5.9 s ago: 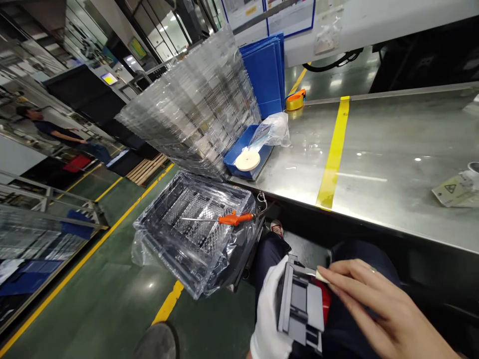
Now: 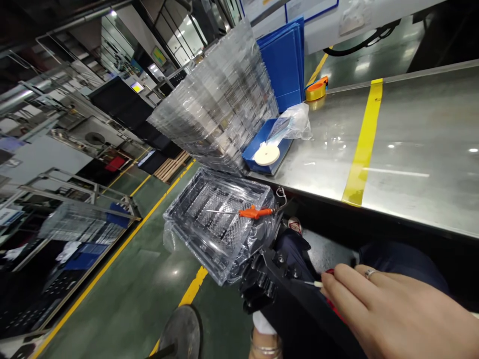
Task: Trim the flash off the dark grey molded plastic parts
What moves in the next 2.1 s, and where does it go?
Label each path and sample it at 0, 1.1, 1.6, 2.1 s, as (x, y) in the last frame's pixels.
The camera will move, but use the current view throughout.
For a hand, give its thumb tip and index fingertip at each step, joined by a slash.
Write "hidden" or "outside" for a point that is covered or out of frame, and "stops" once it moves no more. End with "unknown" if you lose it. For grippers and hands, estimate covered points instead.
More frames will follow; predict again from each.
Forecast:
slim metal trimming knife: (316, 284) (327, 254) (334, 276) (342, 300)
right hand: (354, 307)/(326, 302) (341, 264)/(333, 259) unknown

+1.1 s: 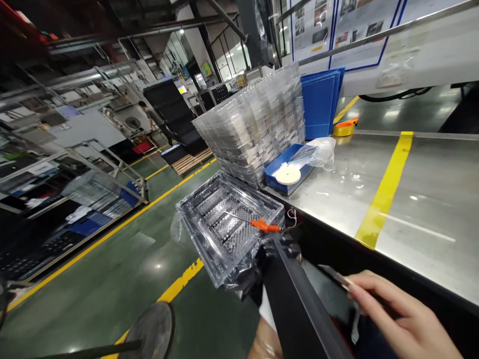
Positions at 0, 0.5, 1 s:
slim metal trimming knife: (338, 279) (341, 304) (345, 329)

